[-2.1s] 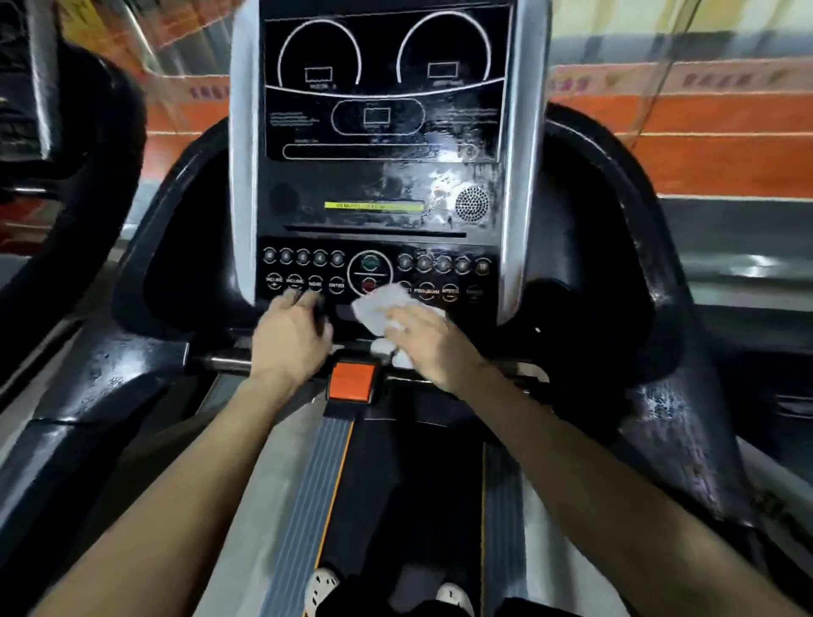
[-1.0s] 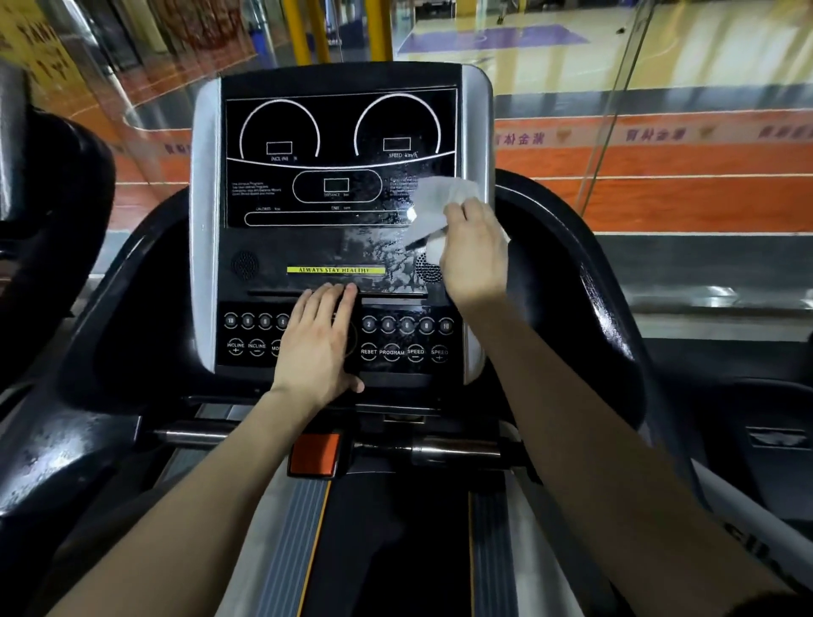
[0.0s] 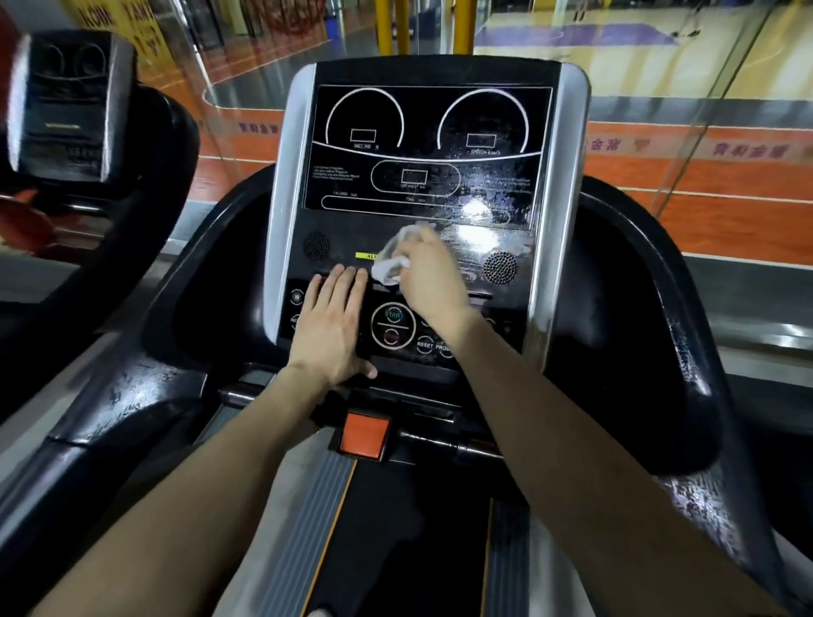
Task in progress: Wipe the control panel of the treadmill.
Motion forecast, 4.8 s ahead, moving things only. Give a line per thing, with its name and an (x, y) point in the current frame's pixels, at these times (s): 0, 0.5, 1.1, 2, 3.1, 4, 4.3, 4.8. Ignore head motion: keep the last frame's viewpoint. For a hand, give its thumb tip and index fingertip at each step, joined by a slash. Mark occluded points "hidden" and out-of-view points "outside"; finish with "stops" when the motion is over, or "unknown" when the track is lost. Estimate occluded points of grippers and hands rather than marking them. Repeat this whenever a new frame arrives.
white wet wipe: (396, 253) (444, 322) (367, 315) (497, 328) (425, 231) (479, 103) (387, 117) (412, 86)
left hand: (380, 384)/(355, 271) (365, 382)/(357, 270) (340, 366)/(326, 267) (331, 366)/(318, 265) (387, 267)/(383, 248) (389, 254)/(365, 166) (380, 219)/(362, 149) (404, 212)/(376, 123)
right hand: (416, 271)/(397, 258) (452, 336)/(444, 321) (381, 330)/(372, 320) (505, 350)/(504, 324) (439, 246)/(426, 236) (479, 124)/(476, 94) (409, 132)/(397, 111) (433, 114)/(419, 81)

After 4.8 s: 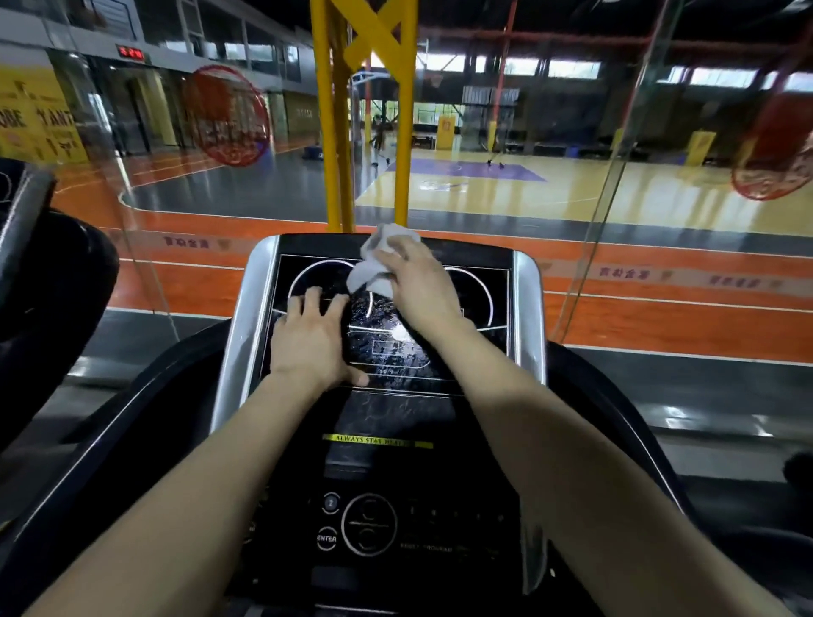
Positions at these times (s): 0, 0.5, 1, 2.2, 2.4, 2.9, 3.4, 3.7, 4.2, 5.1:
white wet wipe: (380, 257) (519, 350) (522, 391) (471, 520) (398, 567) outside outside outside outside (110, 550)
left hand: (378, 384)/(345, 292) (411, 385)/(397, 291) (465, 386)/(455, 282) (404, 479)/(443, 488) (330, 542)/(343, 542) outside outside outside outside (77, 514)/(101, 501)
right hand: (401, 282)/(386, 253) (535, 358)/(532, 322) (537, 399)/(539, 363) (493, 504)/(489, 515) (454, 500)/(406, 548) outside outside outside outside (124, 538)/(129, 517)

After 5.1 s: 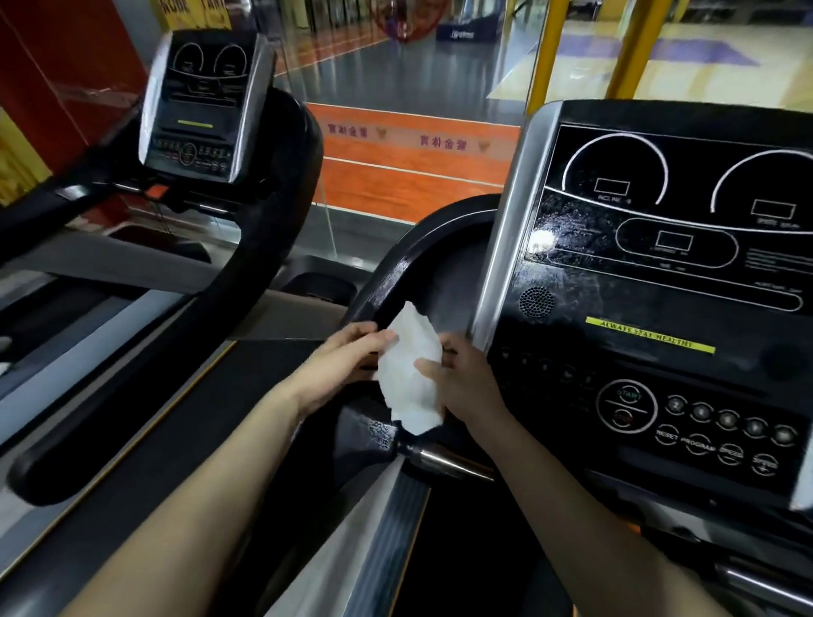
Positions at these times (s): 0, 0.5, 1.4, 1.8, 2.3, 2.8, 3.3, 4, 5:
white wet wipe: (410, 370) (411, 356) (450, 290) (429, 308) (459, 252) (432, 296) (475, 244) (463, 279) (394, 355)
left hand: (394, 338)/(390, 334) (366, 329)/(363, 290) (354, 328)/(365, 295) stops
right hand: (419, 364)/(425, 350) (416, 348)/(427, 331) (447, 328)/(450, 289) (435, 317)/(431, 303) (448, 268)/(460, 249) (411, 292)/(426, 295) (447, 271)/(476, 254) (444, 312)/(461, 299) (387, 363)/(397, 381)

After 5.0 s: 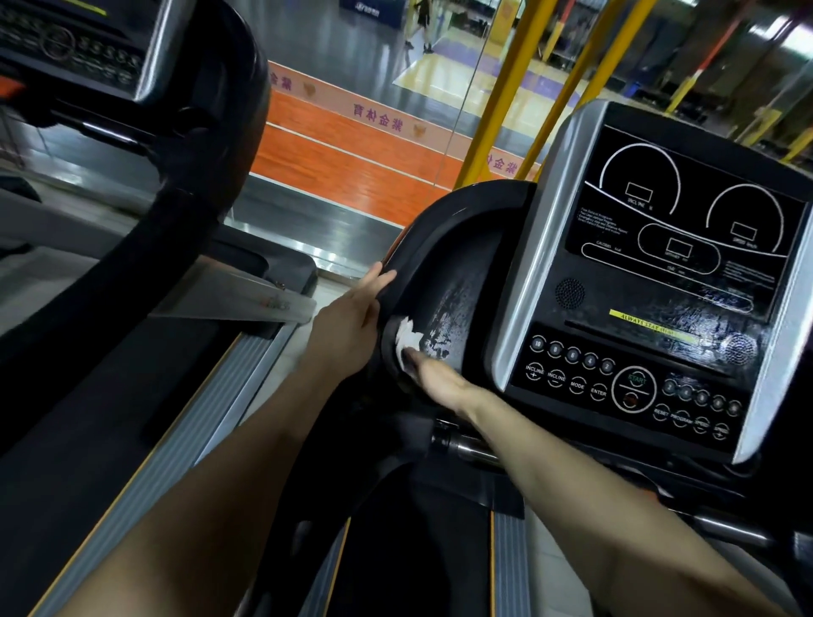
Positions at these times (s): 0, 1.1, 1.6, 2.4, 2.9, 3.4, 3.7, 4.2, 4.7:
white wet wipe: (406, 341) (411, 305) (407, 373) (395, 381) (387, 342) (375, 358) (371, 381) (358, 355) (399, 427)
left hand: (370, 307)/(392, 271) (358, 307)/(371, 274) (357, 306)/(371, 272) (355, 303)/(370, 274) (342, 328)/(361, 306) (303, 430)/(310, 393) (295, 465)/(279, 419) (288, 473)/(271, 424) (266, 556)/(237, 491)
right hand: (408, 349)/(402, 369) (395, 333)/(396, 326) (414, 380)/(398, 364) (415, 389)/(400, 390) (387, 379)/(388, 350) (369, 407)/(377, 360) (373, 422)/(371, 372) (359, 403)/(354, 356) (418, 468)/(396, 422)

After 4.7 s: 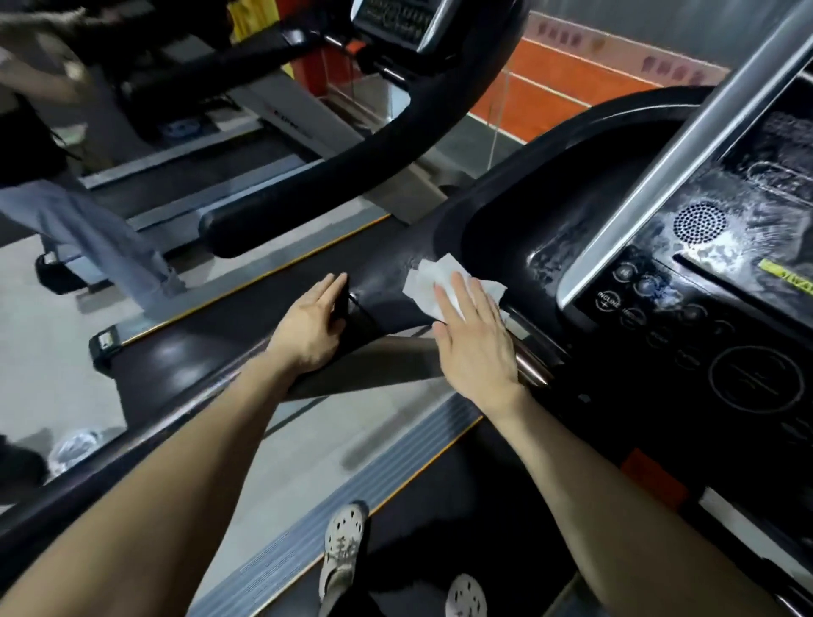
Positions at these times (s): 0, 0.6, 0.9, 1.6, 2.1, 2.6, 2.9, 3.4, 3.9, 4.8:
white wet wipe: (443, 286) (418, 338) (471, 368) outside outside outside outside outside outside outside
left hand: (335, 324)/(337, 278) (328, 367)/(334, 325) (392, 330)/(431, 312) outside outside outside outside outside outside outside
right hand: (443, 323)/(446, 285) (443, 346)/(428, 325) (485, 379)/(478, 372) outside outside outside outside outside outside outside

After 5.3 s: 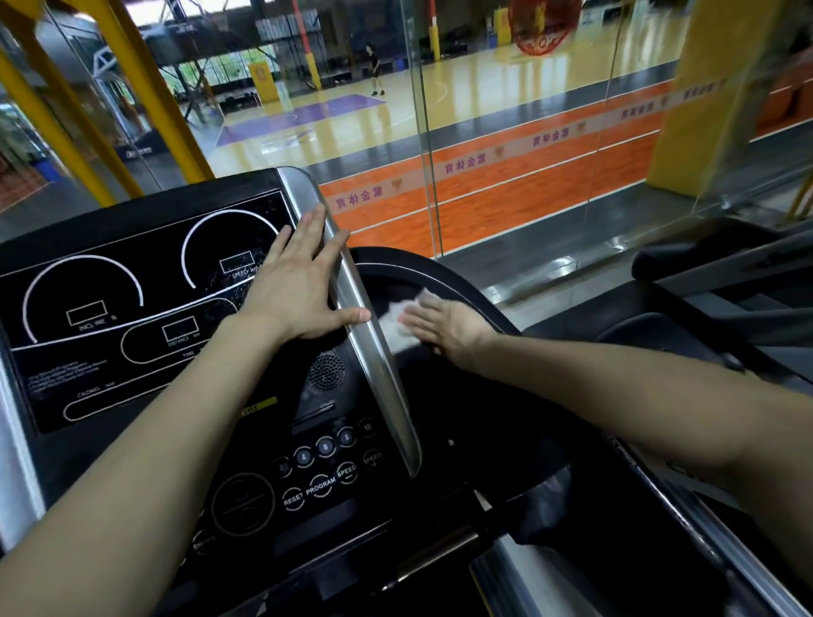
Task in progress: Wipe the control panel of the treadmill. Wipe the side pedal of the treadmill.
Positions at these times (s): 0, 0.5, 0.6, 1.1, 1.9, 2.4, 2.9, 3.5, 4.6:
white wet wipe: (405, 322) (442, 370) (425, 361) (470, 387) (570, 446) (527, 501) outside outside hidden
left hand: (381, 312)/(346, 220) (396, 344)/(378, 298) (397, 345)/(376, 294) (394, 341)/(379, 292) (438, 558)/(446, 521) (432, 559)/(436, 522) (453, 614)/(469, 539) outside unknown
right hand: (436, 353)/(408, 323) (477, 389)/(446, 367) (459, 371)/(433, 352) (512, 435)/(495, 416) (613, 526)/(577, 464) (588, 586)/(555, 511) outside outside unknown

